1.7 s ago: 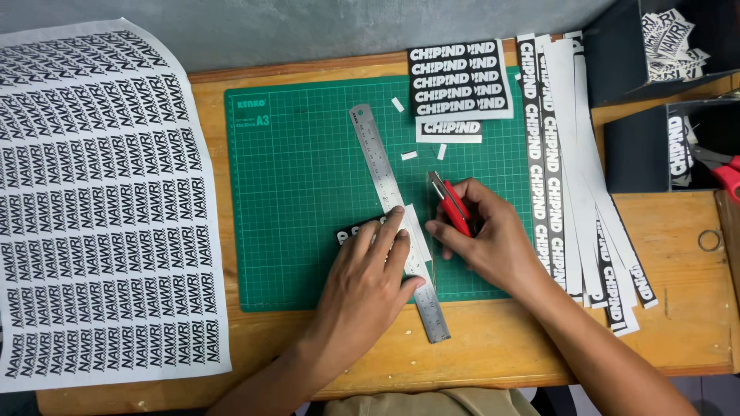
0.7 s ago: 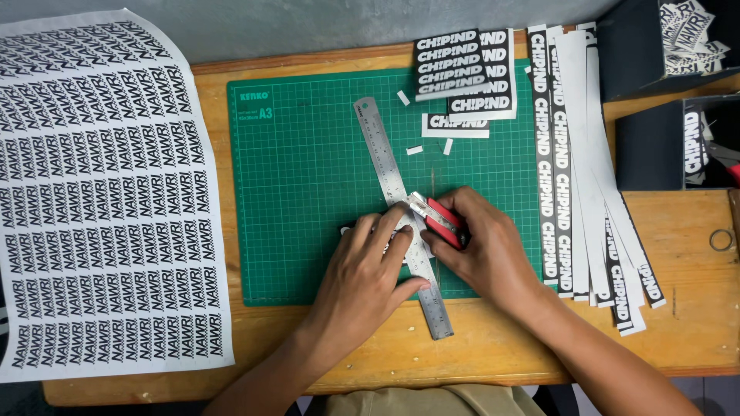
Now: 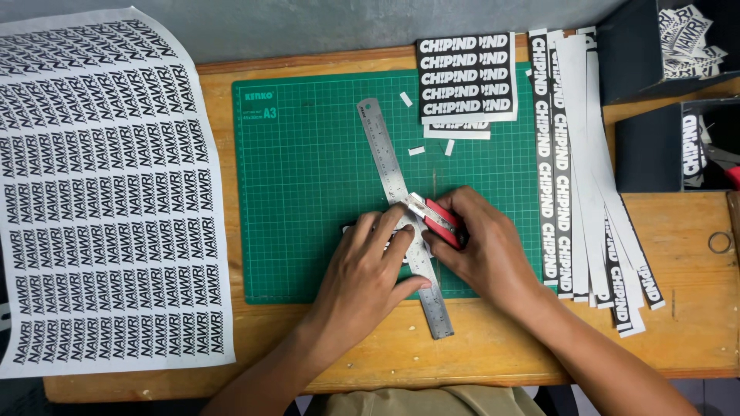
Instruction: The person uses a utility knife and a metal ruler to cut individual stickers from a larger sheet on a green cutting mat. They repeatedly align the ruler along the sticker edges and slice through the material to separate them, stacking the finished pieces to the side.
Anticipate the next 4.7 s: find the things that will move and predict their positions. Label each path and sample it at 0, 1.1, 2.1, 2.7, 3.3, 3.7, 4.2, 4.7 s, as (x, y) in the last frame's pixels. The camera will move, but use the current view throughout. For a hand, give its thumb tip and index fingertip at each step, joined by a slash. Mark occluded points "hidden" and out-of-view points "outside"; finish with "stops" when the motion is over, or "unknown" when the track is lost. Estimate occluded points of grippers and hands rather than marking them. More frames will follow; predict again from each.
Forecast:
red utility knife: (441, 222) (463, 197) (446, 204) (442, 207) (440, 209) (439, 208) (458, 203) (431, 236)
right hand: (430, 237)/(443, 224) (435, 217)/(455, 204) (430, 244)/(438, 171) (430, 252)/(439, 168) (431, 253)/(439, 168) (431, 253)/(436, 168) (446, 227)/(451, 172) (437, 261)/(428, 208)

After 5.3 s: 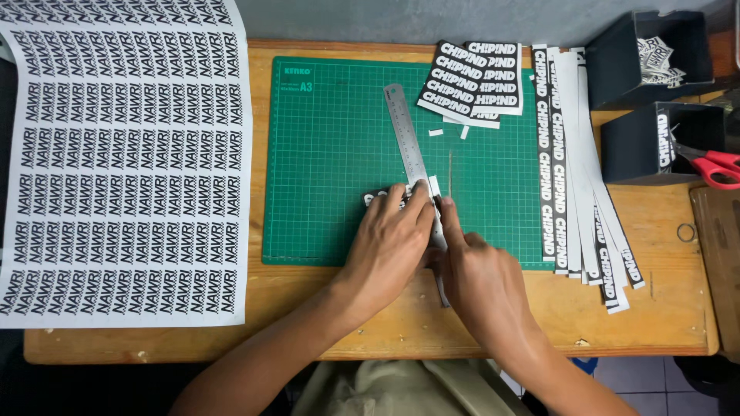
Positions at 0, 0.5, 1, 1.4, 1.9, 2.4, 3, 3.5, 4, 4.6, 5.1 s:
red utility knife: (446, 231) (461, 263) (482, 174) (456, 183) (456, 181) (488, 156) (508, 152) (484, 194) (469, 203) (495, 166) (448, 192)
small black CHIPIND sticker sheet: (404, 213) (402, 211) (404, 211) (404, 208) (399, 209) (395, 215) (391, 222) (385, 218) (384, 217) (384, 217) (379, 208)
narrow white paper strip: (439, 201) (439, 201) (439, 201) (442, 202) (446, 202) (462, 182) (457, 168) stops
tiny white paper scrap: hidden hidden hidden hidden hidden (434, 185) (434, 185) (434, 185) (433, 186) (443, 144) (443, 144)
left hand: (434, 244)/(428, 207) (441, 255)/(427, 201) (433, 258)/(419, 214) (446, 261)/(422, 176) (436, 257)/(422, 186) (427, 255)/(416, 190) (395, 239)/(397, 183) (363, 219)/(384, 176) (359, 220)/(384, 175) (359, 224)/(384, 177) (347, 211)/(370, 164)
right hand: (445, 251)/(448, 201) (460, 289)/(460, 238) (472, 202)/(480, 165) (444, 204)/(456, 171) (445, 198)/(456, 175) (466, 177)/(486, 156) (478, 168)/(509, 138) (477, 200)/(485, 189) (465, 209)/(477, 213) (492, 172)/(505, 182) (433, 216)/(453, 191)

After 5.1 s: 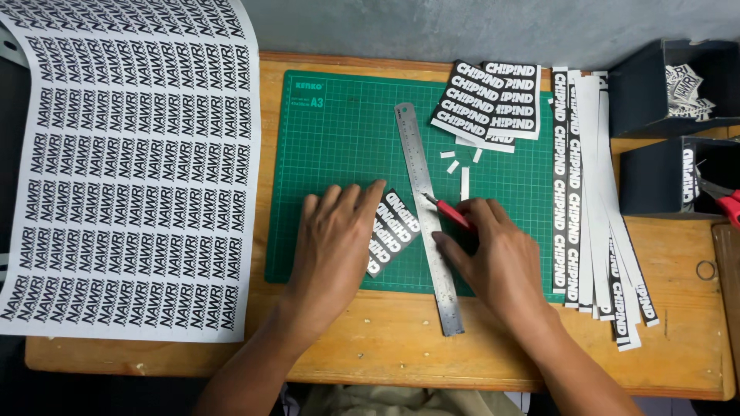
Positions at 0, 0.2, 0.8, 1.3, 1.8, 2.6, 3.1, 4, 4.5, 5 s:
red utility knife: (456, 216) (465, 213) (462, 220) (466, 212) (463, 215) (556, 180) (458, 221) (481, 215) (465, 223) (457, 222)
metal ruler: (429, 218) (429, 218) (451, 208) (450, 212) (451, 212) (521, 170) (435, 224) (421, 223) stops
small black CHIPIND sticker sheet: (383, 231) (383, 232) (380, 227) (389, 224) (396, 227) (407, 224) (400, 223) (410, 219) (407, 214) (403, 212)
left hand: (351, 232)/(376, 186) (348, 234)/(374, 185) (345, 231)/(371, 181) (369, 224)/(393, 183) (383, 221)/(395, 201) (407, 238)/(409, 211) (406, 244)/(411, 203) (438, 294)/(417, 200) (434, 261)/(418, 189) (445, 283)/(420, 191)
right hand: (438, 240)/(461, 215) (448, 233)/(467, 211) (460, 240)/(473, 220) (464, 232)/(476, 191) (460, 246)/(477, 186) (526, 189)/(538, 202) (442, 244)/(450, 233) (462, 231)/(472, 223) (450, 240)/(457, 230) (445, 239)/(451, 231)

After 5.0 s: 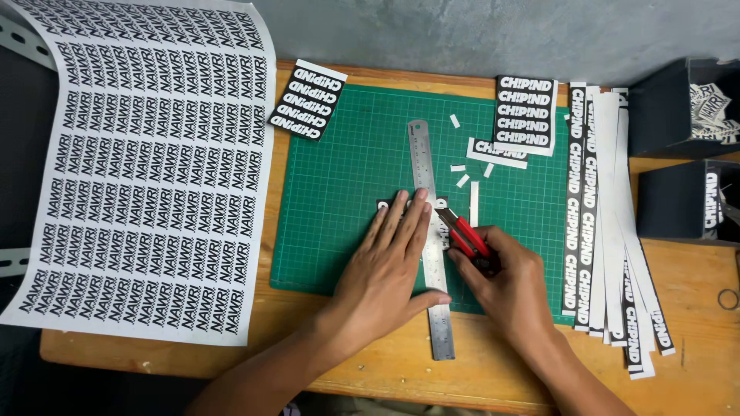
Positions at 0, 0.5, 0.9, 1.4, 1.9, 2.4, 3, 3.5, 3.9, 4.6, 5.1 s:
metal ruler: (430, 238) (430, 238) (426, 239) (427, 229) (429, 226) (420, 236) (427, 226) stops

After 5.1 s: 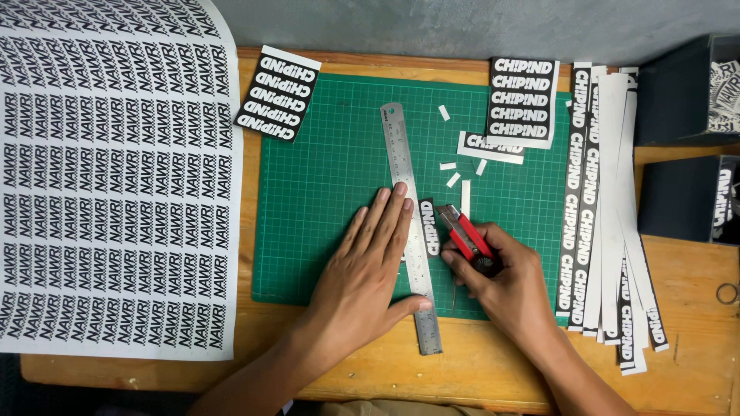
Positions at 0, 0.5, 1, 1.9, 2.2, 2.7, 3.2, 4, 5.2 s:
red utility knife: (466, 238) (467, 237) (469, 237) (524, 220) stops
left hand: (434, 303)/(412, 201) (435, 302)/(411, 201) (436, 304)/(412, 202) (433, 306)/(410, 203) (434, 304)/(412, 203) (432, 307)/(414, 210) (431, 309)/(416, 236) stops
right hand: (447, 257)/(452, 245) (446, 256)/(452, 245) (448, 255)/(454, 245) (494, 222)/(510, 213) (495, 222)/(507, 213) (493, 223)/(508, 212) (495, 221)/(509, 210) (498, 224)/(507, 211) (497, 231)/(507, 213)

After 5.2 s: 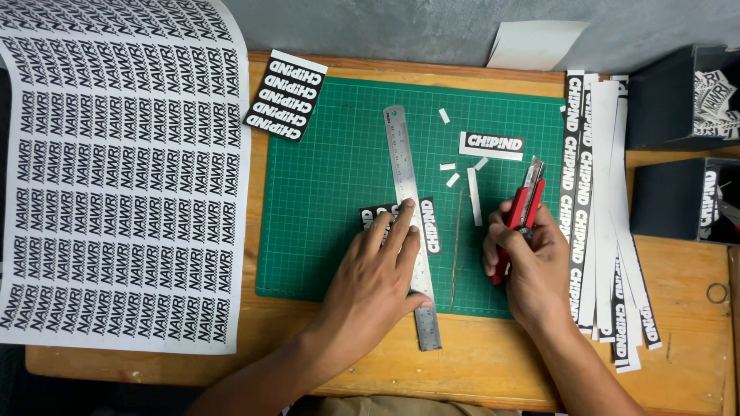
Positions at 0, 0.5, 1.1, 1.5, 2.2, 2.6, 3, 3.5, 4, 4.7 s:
red utility knife: (521, 216) (520, 216) (471, 224) (436, 234) (429, 239) (441, 293) (544, 273) (493, 267) (489, 258) (484, 256)
single CHIPIND sticker: (430, 225) (430, 225) (430, 225) (430, 225) (430, 225) (457, 236) (481, 267) stops
left hand: (431, 305)/(418, 233) (431, 304)/(417, 232) (429, 302)/(417, 228) (418, 303)/(412, 232) (420, 303)/(411, 245) (417, 290)/(412, 237) (429, 302)/(431, 240) (459, 319)/(456, 267) (453, 303)/(456, 268) (444, 285)/(448, 262)
right hand: (494, 229)/(504, 212) (493, 232)/(504, 213) (459, 243)/(470, 188) (433, 251)/(431, 205) (435, 250)/(424, 204) (447, 313)/(440, 261) (529, 293)/(541, 272) (469, 285)/(489, 254) (474, 278)/(486, 251) (475, 283)/(481, 251)

